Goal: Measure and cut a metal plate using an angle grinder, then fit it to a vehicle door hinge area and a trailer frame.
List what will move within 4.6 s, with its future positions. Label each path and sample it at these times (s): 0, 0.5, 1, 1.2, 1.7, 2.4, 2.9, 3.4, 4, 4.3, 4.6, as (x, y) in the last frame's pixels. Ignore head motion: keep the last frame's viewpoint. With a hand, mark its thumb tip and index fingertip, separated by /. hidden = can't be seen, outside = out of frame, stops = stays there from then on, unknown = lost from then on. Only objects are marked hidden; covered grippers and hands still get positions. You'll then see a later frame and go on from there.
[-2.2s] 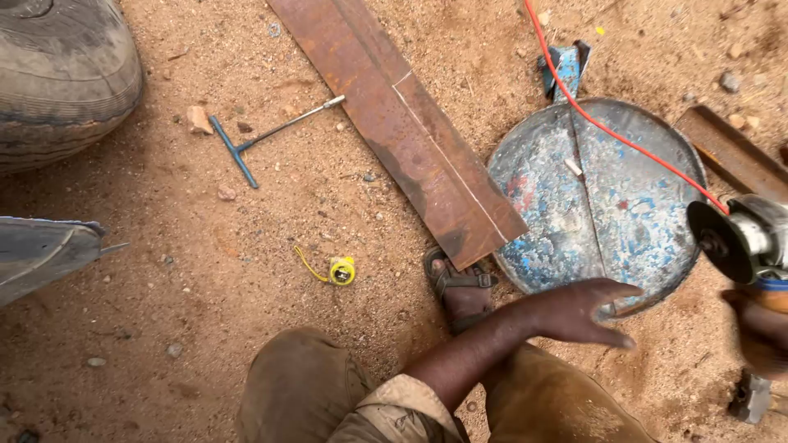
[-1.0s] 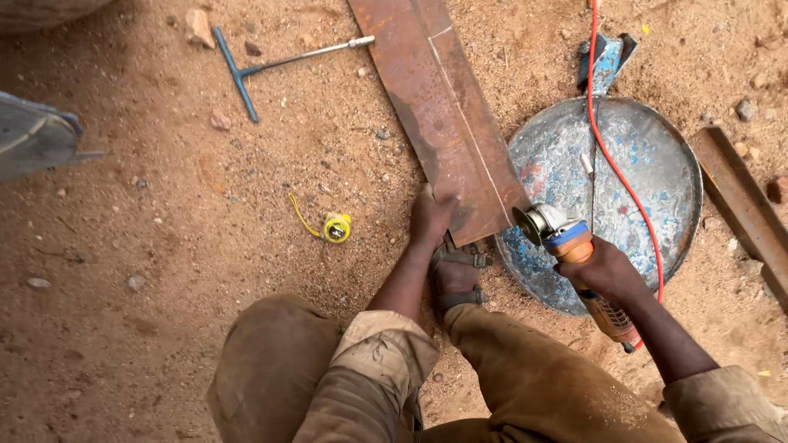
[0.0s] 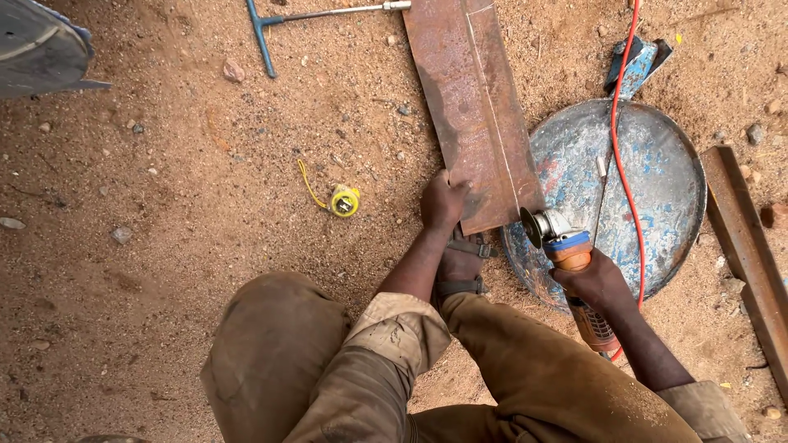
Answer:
orange corded angle grinder: (575, 266) (570, 256) (569, 250) (569, 250) (567, 250) (568, 250) (571, 249) (571, 249) (572, 238) (569, 236) (571, 231)
right hand: (554, 276)/(576, 263) (551, 266)/(570, 258) (549, 259)/(567, 251) (549, 260)/(569, 253) (547, 258)/(564, 253) (548, 258)/(565, 251) (552, 258)/(571, 253) (552, 259)/(571, 252) (552, 247)/(568, 242) (549, 243)/(564, 236) (551, 240)/(564, 232)

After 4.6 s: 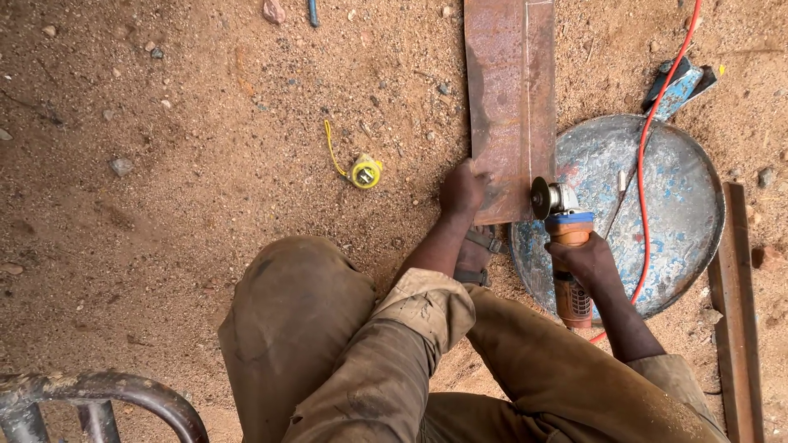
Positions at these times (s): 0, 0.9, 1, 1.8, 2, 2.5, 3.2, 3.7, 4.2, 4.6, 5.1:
orange corded angle grinder: (570, 245) (570, 248) (570, 248) (574, 248) (573, 242) (570, 239) (568, 244) (571, 232) stops
right hand: (550, 250)/(563, 245) (550, 253)/(564, 249) (550, 253)/(564, 248) (555, 253)/(569, 250) (553, 247)/(568, 244) (549, 245)/(564, 242) (549, 249)/(567, 246) (551, 236)/(564, 234) stops

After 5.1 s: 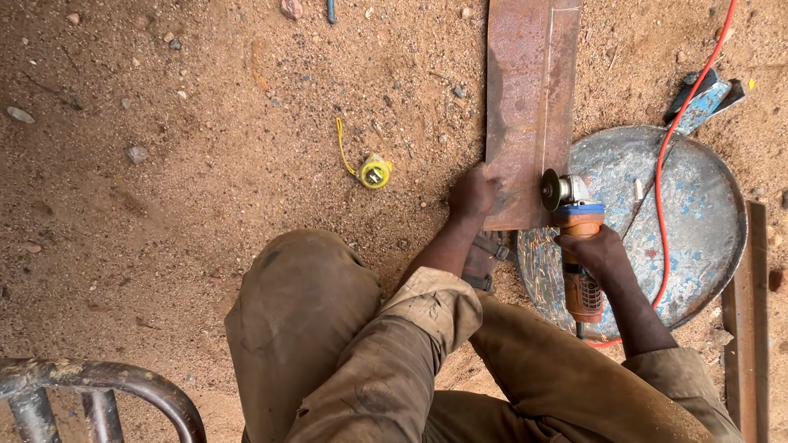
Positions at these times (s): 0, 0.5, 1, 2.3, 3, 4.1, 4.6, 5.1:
orange corded angle grinder: (580, 239) (581, 242) (583, 233) (592, 210) (593, 191) (601, 154) (600, 141) (605, 130)
left hand: (503, 181)/(482, 165) (505, 182)/(484, 165) (505, 182)/(485, 167) (509, 184)/(488, 167) (505, 182)/(494, 169) (510, 182)/(498, 179) stops
right hand: (560, 244)/(575, 242) (561, 247)/(576, 246) (565, 236)/(578, 235) (573, 216)/(586, 215) (574, 195)/(585, 194) (581, 160)/(593, 159) (581, 148)/(595, 148) (585, 135)/(599, 136)

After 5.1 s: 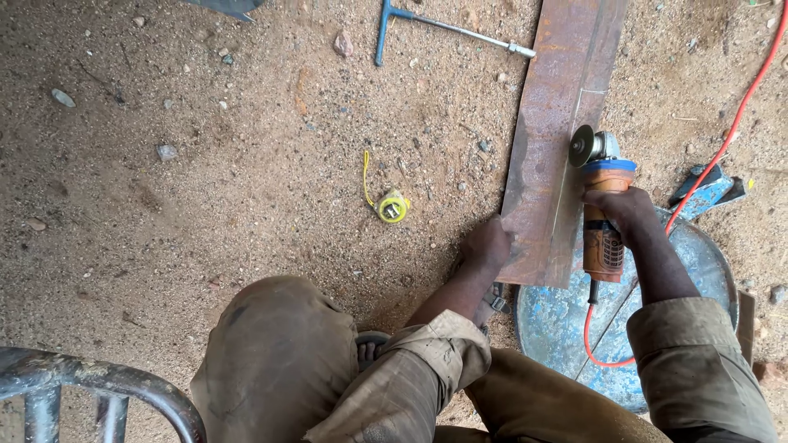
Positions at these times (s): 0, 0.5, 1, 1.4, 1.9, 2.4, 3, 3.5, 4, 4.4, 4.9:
orange corded angle grinder: (605, 197) (609, 186) (612, 174) (612, 164) (615, 155) (615, 149) (615, 149) (616, 152) (616, 161) (615, 158) (608, 173)
right hand: (587, 199)/(598, 201) (589, 189)/(602, 194) (591, 178)/(603, 182) (593, 167)/(605, 170) (596, 158)/(609, 162) (595, 153)/(610, 157) (595, 151)/(610, 157) (594, 154)/(608, 159) (596, 165)/(609, 172) (593, 162)/(607, 168) (587, 177)/(600, 183)

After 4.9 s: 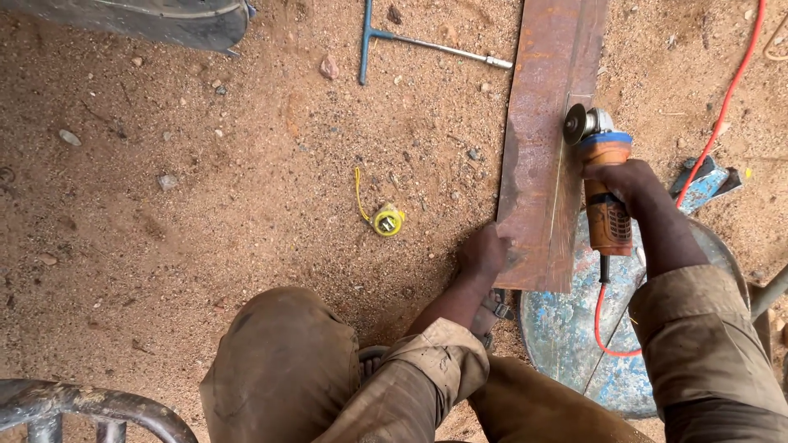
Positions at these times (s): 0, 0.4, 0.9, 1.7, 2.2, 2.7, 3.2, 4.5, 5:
orange corded angle grinder: (606, 171) (603, 168) (601, 174) (595, 194) (597, 184) (591, 205) (591, 202) (589, 208) (591, 217)
left hand: (509, 240)/(501, 237) (508, 240)/(500, 232) (509, 246)/(494, 239) (504, 243)/(488, 230) stops
right hand: (585, 176)/(600, 181) (583, 173)/(600, 179) (581, 179)/(600, 186) (577, 199)/(593, 204) (579, 189)/(595, 194) (574, 209)/(588, 214) (574, 206)/(588, 213) (570, 213)/(584, 217) (572, 221)/(585, 225)

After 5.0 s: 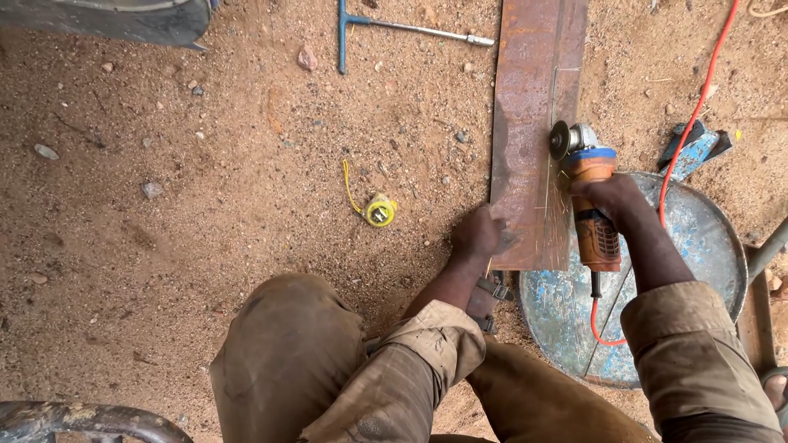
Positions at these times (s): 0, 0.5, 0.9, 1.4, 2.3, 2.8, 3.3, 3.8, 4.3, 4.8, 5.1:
orange corded angle grinder: (592, 187) (589, 198) (589, 195) (590, 206) (585, 216) (588, 210) (586, 216) (585, 227) (581, 233) stops
right hand: (573, 193)/(588, 196) (570, 204)/(585, 205) (570, 201)/(586, 204) (573, 212)/(586, 214) (571, 222)/(584, 225) (569, 216)/(585, 219) (570, 222)/(584, 226) (569, 233)/(584, 237) (567, 238)/(580, 240) stops

